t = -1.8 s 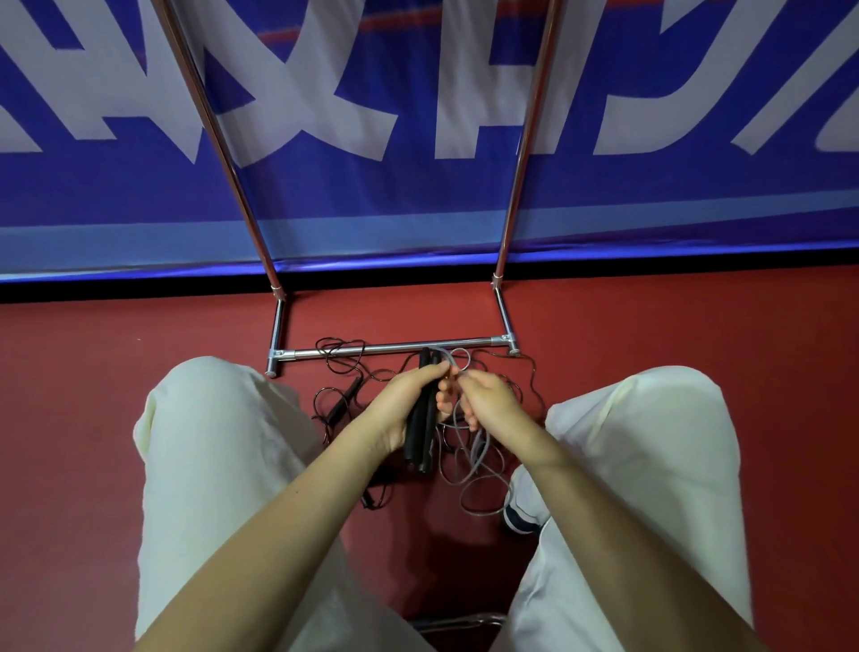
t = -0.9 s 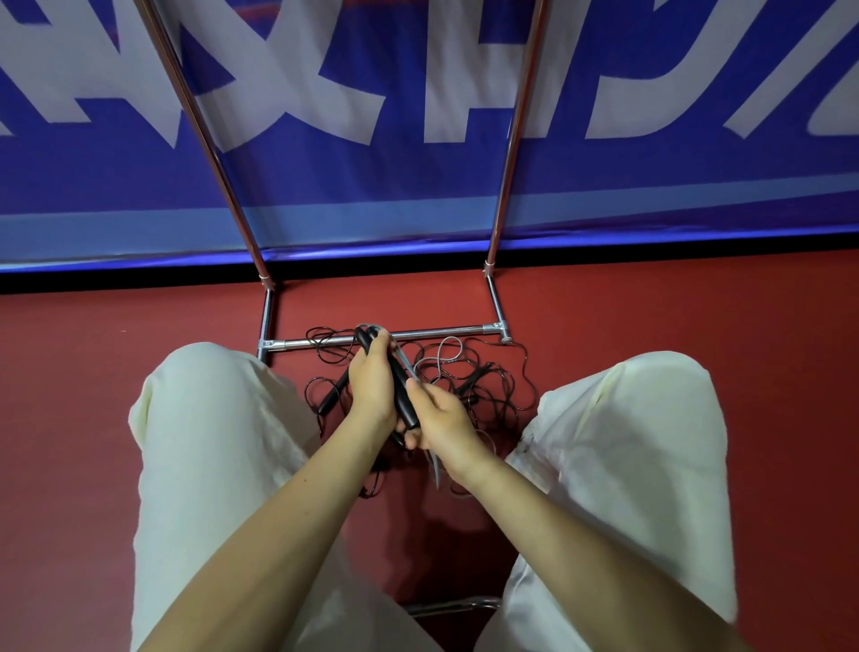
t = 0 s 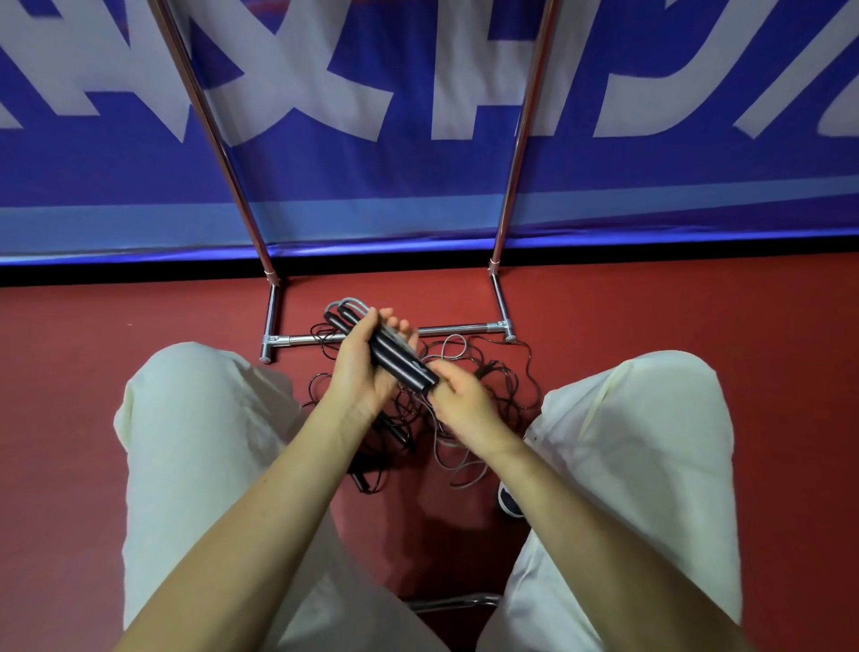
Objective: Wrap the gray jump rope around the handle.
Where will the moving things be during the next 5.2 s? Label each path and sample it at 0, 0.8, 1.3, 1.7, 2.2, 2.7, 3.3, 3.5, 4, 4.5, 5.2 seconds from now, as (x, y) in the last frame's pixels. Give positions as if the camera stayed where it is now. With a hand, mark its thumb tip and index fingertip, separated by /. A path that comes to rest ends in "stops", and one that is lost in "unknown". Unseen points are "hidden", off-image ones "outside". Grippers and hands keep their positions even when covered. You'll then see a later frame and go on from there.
gray jump rope with black handles: (391, 354) (401, 376) (397, 357) (399, 355) (412, 359) (399, 380) (421, 390) (425, 379) (409, 383) (408, 372) (424, 354)
left hand: (378, 310)/(392, 314) (418, 333)/(418, 349) (392, 298)/(395, 315) (395, 295)/(406, 314) (396, 313)/(423, 344) (395, 336)/(407, 335) (434, 353)/(448, 352) (419, 343)/(434, 343) (403, 333)/(419, 336) (396, 319)/(418, 322) (400, 333)/(438, 353)
right hand: (424, 374)/(415, 384) (430, 387)/(437, 409) (426, 347)/(414, 369) (426, 349)/(381, 360) (426, 365)/(431, 373) (403, 401)/(403, 361) (429, 369)/(434, 375) (436, 356)/(451, 364) (420, 373)/(437, 389) (418, 363)/(417, 381) (424, 357)/(434, 370)

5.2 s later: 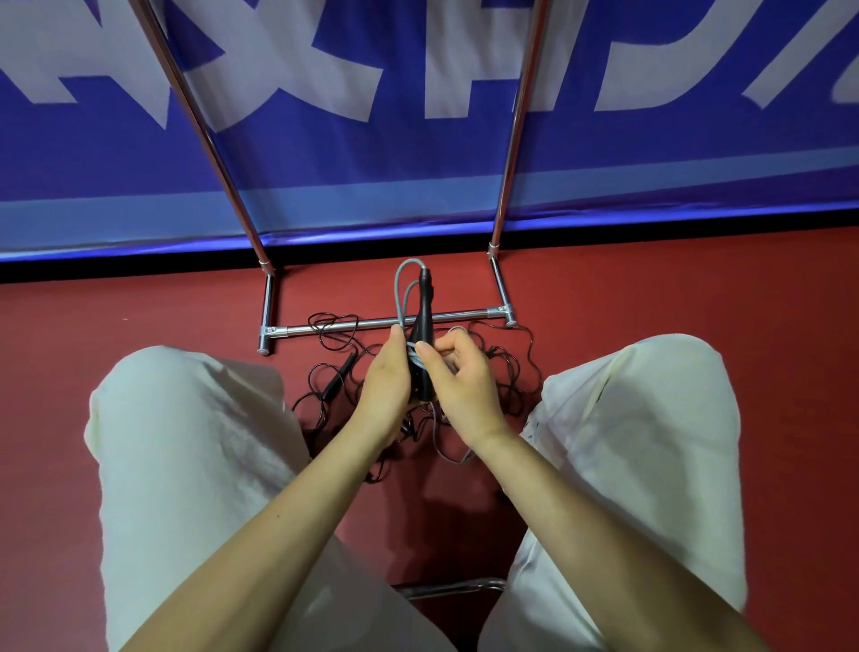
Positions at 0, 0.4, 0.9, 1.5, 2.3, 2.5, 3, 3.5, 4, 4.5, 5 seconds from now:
gray jump rope with black handles: (420, 345) (410, 347) (398, 341) (421, 341) (405, 345) (387, 336) (417, 333) (423, 340) (427, 341) (446, 349) (437, 346)
left hand: (395, 325)/(435, 343) (397, 325)/(422, 344) (386, 323)/(401, 335) (418, 322)/(448, 352) (397, 332)/(414, 352) (377, 326)/(389, 344) (399, 304)/(435, 348) (421, 315)/(441, 355) (424, 317)/(451, 366) (419, 334)/(448, 369) (407, 324)/(437, 380)
right hand: (421, 349)/(430, 361) (417, 347)/(422, 365) (424, 351)/(428, 367) (434, 344)/(428, 337) (423, 359)/(417, 371) (422, 354)/(422, 367) (440, 336)/(449, 339) (440, 337)/(423, 337) (439, 333)/(422, 337) (435, 332)/(458, 362) (445, 329)/(444, 347)

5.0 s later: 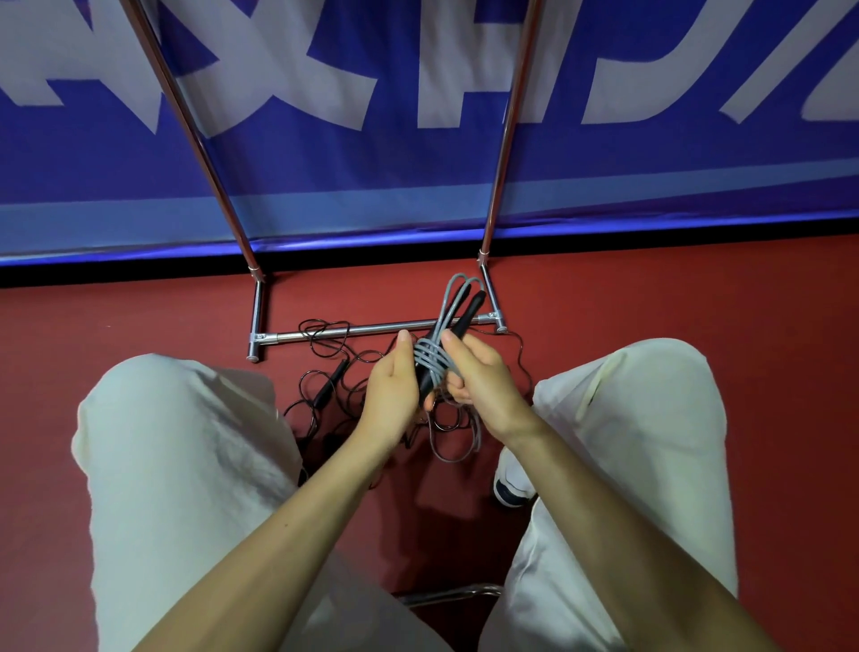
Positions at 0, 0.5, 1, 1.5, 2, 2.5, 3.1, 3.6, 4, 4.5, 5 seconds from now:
gray jump rope with black handles: (435, 352) (412, 347) (415, 338) (423, 355) (445, 348) (442, 348) (440, 350) (408, 346) (426, 344) (441, 362) (419, 348)
left hand: (404, 330)/(435, 386) (395, 329)/(426, 362) (395, 317)/(424, 361) (434, 336)/(449, 398) (435, 341)/(457, 355) (432, 340)/(464, 350) (413, 333)/(443, 355) (398, 321)/(424, 355) (413, 320)/(442, 356) (410, 335)/(456, 383) (396, 332)/(440, 357)
right hand: (442, 335)/(442, 353) (426, 352)/(431, 359) (447, 334)/(452, 355) (423, 356)/(419, 346) (449, 331)/(467, 352) (443, 336)/(457, 352) (450, 338)/(457, 352) (423, 347)/(422, 354) (442, 336)/(452, 345) (426, 353)/(434, 354) (437, 350)/(433, 360)

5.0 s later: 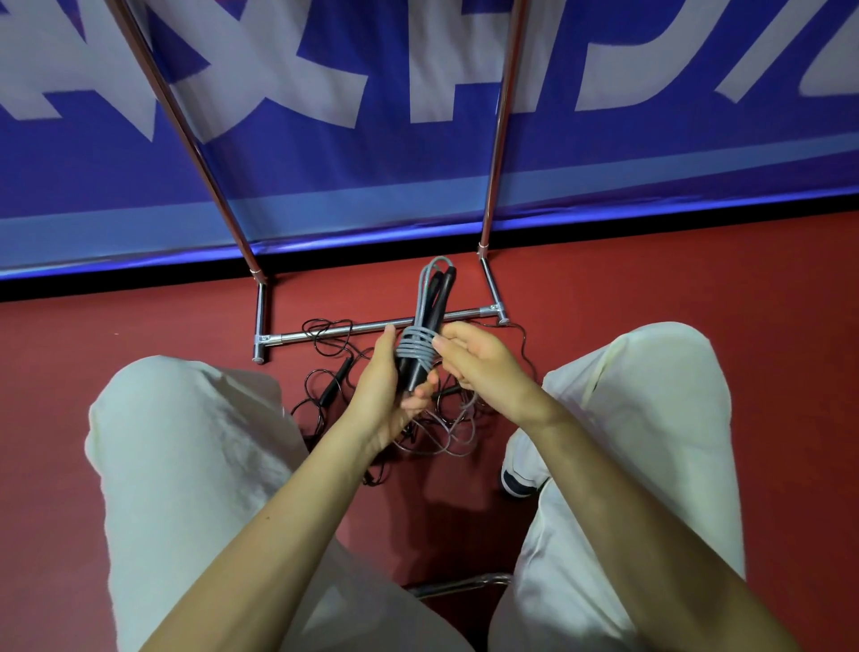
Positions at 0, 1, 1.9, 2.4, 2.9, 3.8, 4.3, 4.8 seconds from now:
gray jump rope with black handles: (419, 340) (415, 340) (437, 354) (403, 339) (418, 345) (410, 343) (416, 339) (439, 358)
left hand: (395, 325)/(440, 347) (402, 324)/(432, 346) (409, 326)/(450, 362) (397, 312)/(418, 342) (426, 321)/(442, 365) (394, 317)/(429, 347) (403, 315)/(445, 344) (415, 339)/(451, 367)
right hand: (436, 340)/(432, 351) (437, 338)/(454, 359) (423, 341)/(432, 342) (434, 339)/(445, 361) (436, 334)/(423, 329) (432, 336)/(420, 344) (432, 328)/(434, 325) (426, 336)/(443, 343)

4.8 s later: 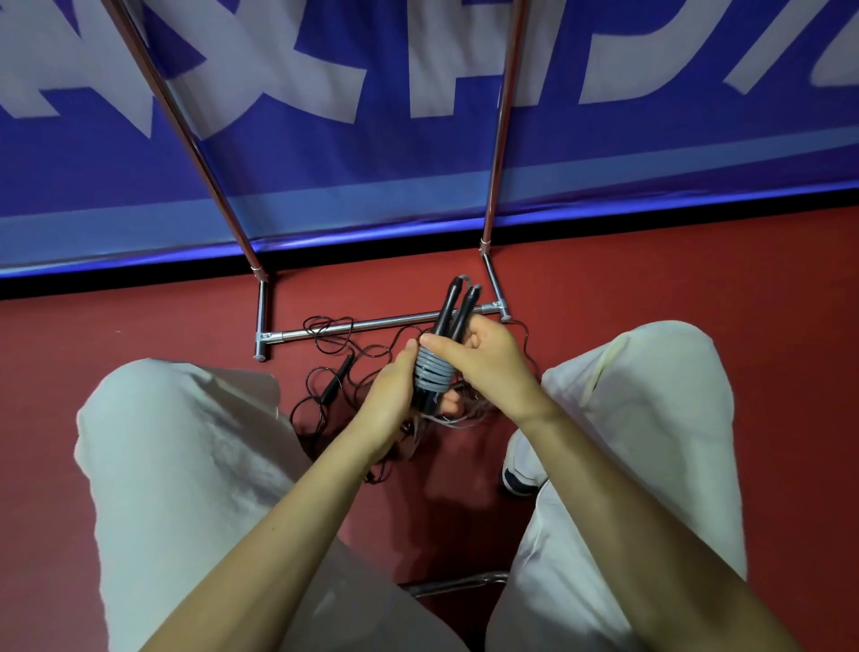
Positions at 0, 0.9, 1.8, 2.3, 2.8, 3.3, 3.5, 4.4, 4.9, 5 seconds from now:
gray jump rope with black handles: (438, 359) (393, 361) (405, 368) (428, 364) (392, 345) (379, 334) (375, 331) (400, 358) (422, 371) (415, 368)
left hand: (413, 340)/(450, 368) (381, 332)/(407, 362) (412, 333)/(433, 414) (416, 330)/(439, 373) (393, 320)/(397, 349) (372, 311)/(393, 324) (368, 308)/(380, 326) (400, 317)/(426, 371) (399, 330)/(437, 367) (398, 324)/(437, 367)
right hand: (423, 337)/(441, 343) (410, 360)/(426, 372) (417, 357)/(399, 347) (424, 349)/(436, 355) (430, 364)/(432, 381) (388, 366)/(393, 399) (400, 362)/(400, 376) (418, 343)/(404, 330) (412, 345)/(441, 357) (416, 344)/(425, 359)

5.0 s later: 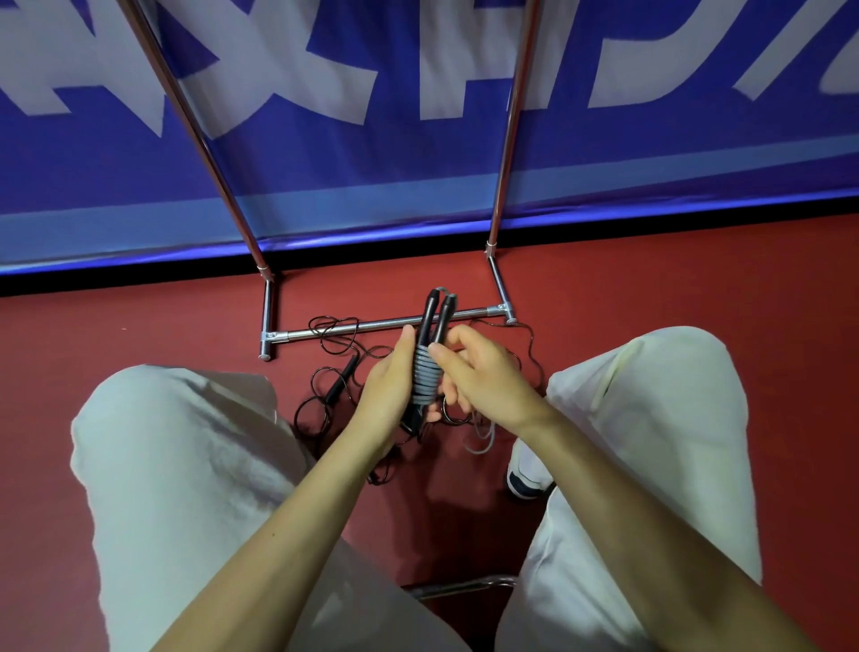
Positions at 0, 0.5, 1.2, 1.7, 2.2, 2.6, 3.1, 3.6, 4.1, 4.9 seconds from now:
gray jump rope with black handles: (427, 370) (408, 364) (420, 380) (424, 375) (400, 368) (380, 353) (386, 342) (404, 353) (403, 353) (428, 372)
left hand: (411, 325)/(448, 369) (407, 325)/(412, 362) (423, 329)/(458, 412) (414, 323)/(458, 375) (393, 328)/(423, 368) (373, 313)/(408, 345) (379, 304)/(406, 336) (396, 314)/(413, 370) (394, 309)/(434, 349) (429, 329)/(454, 372)
right hand: (428, 345)/(437, 361) (437, 368)/(437, 382) (429, 358)/(424, 355) (425, 349)/(428, 348) (453, 361)/(431, 360) (459, 356)/(471, 361) (453, 342)/(431, 342) (419, 353)/(408, 400) (430, 338)/(437, 350) (428, 348)/(448, 350)

